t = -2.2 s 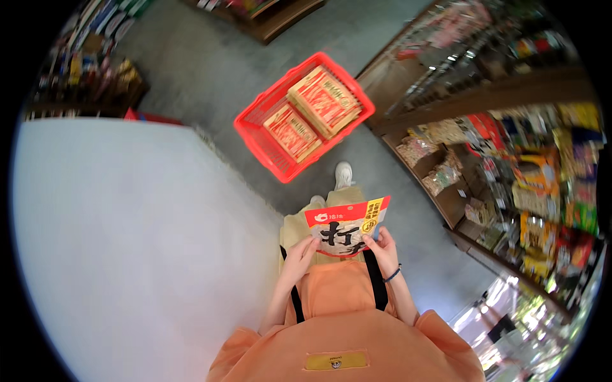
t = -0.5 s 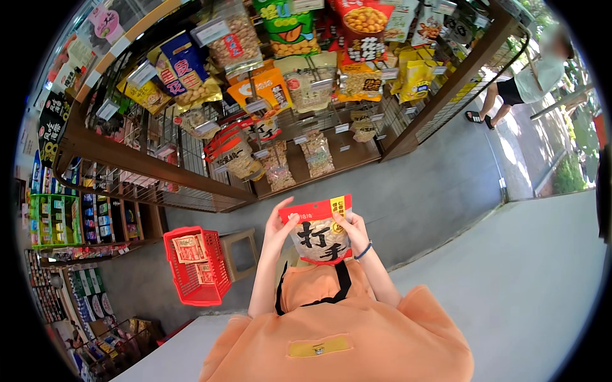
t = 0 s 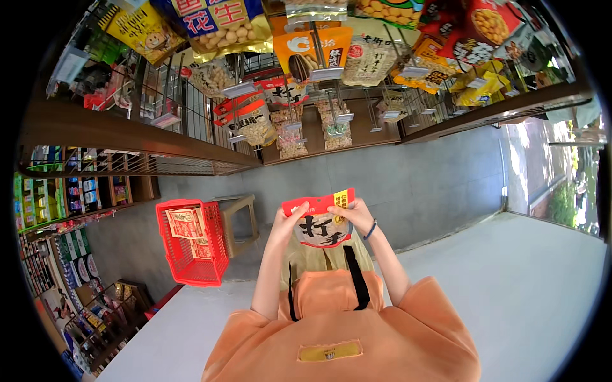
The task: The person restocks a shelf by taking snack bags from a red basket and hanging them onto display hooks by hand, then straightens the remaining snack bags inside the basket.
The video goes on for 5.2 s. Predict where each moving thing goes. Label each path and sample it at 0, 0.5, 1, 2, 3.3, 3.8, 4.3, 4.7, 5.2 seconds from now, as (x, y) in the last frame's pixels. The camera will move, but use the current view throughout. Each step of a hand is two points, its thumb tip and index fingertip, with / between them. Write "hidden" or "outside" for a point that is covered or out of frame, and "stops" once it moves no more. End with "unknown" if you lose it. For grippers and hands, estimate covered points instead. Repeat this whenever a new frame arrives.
red and clear sunflower seed bag: (320, 219) (301, 153) (302, 147) (296, 131) (294, 122) (289, 110) (288, 104) stops
left hand: (306, 206)/(307, 205) (291, 153)/(293, 150) (293, 136)/(289, 133) (277, 121)/(281, 111) (285, 118)/(257, 109) (296, 119)/(269, 110) (294, 115)/(273, 104) (295, 119)/(277, 109) (282, 157)/(274, 151)
right hand: (330, 209)/(329, 209) (307, 150)/(307, 146) (301, 137)/(300, 131) (299, 120)/(297, 116) (298, 104)/(296, 100) (296, 91)/(294, 89) (295, 86)/(293, 83) (300, 89)/(297, 86) (310, 96)/(314, 85)

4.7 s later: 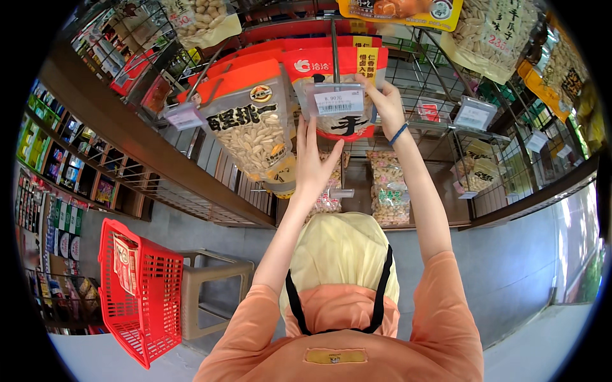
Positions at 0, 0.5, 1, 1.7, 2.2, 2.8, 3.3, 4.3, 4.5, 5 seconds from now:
left hand: (341, 143)/(312, 114) (301, 211)/(290, 195) (289, 246)/(283, 235) (293, 340)/(283, 328) outside outside outside outside (164, 379)/(167, 374) (168, 321)/(172, 323)
right hand: (360, 80)/(355, 81) (374, 108)/(382, 94) (341, 202)/(353, 187) (322, 309)/(310, 301) (459, 324)/(459, 325) (407, 327)/(404, 323) (434, 334)/(435, 331) (231, 353)/(233, 347) (177, 335)/(183, 331) (173, 307)/(179, 290)

